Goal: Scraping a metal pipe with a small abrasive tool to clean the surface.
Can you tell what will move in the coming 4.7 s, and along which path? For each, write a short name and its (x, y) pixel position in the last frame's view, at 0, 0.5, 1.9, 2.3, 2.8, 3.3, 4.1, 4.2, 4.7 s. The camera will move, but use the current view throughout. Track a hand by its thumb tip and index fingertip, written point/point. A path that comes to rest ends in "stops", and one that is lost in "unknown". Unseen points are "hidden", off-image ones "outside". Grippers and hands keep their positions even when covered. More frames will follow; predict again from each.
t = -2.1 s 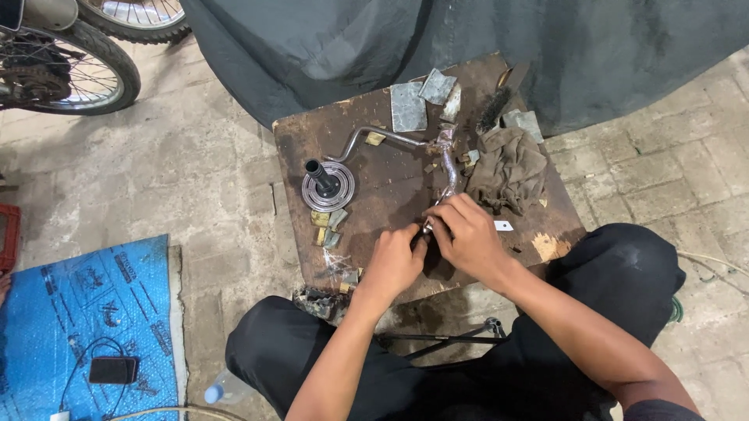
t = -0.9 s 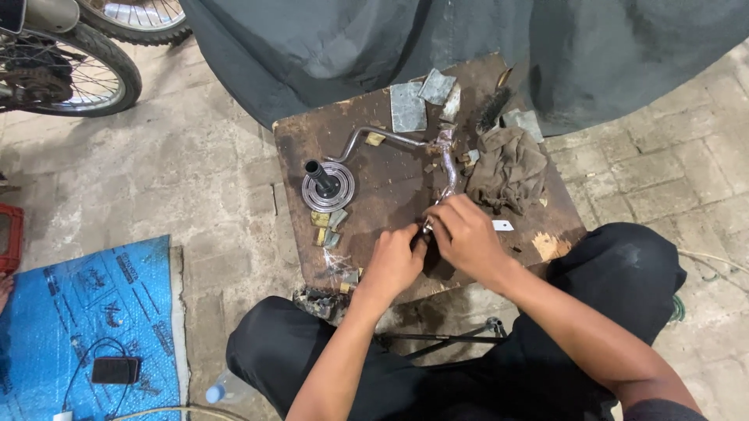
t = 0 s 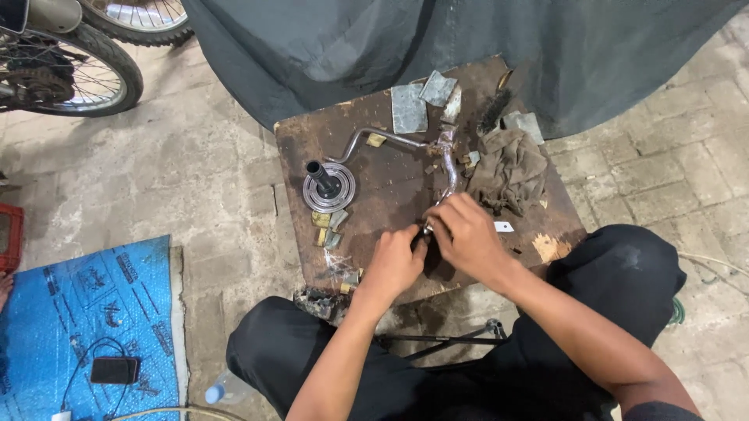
right hand: (428, 217)/(428, 217) (426, 220)/(426, 220) (425, 220)/(427, 222) (426, 218)/(426, 219) (426, 220)/(427, 221) (427, 217)/(428, 219) (433, 220)/(434, 220) (432, 221)/(436, 221) (441, 224)/(443, 225)

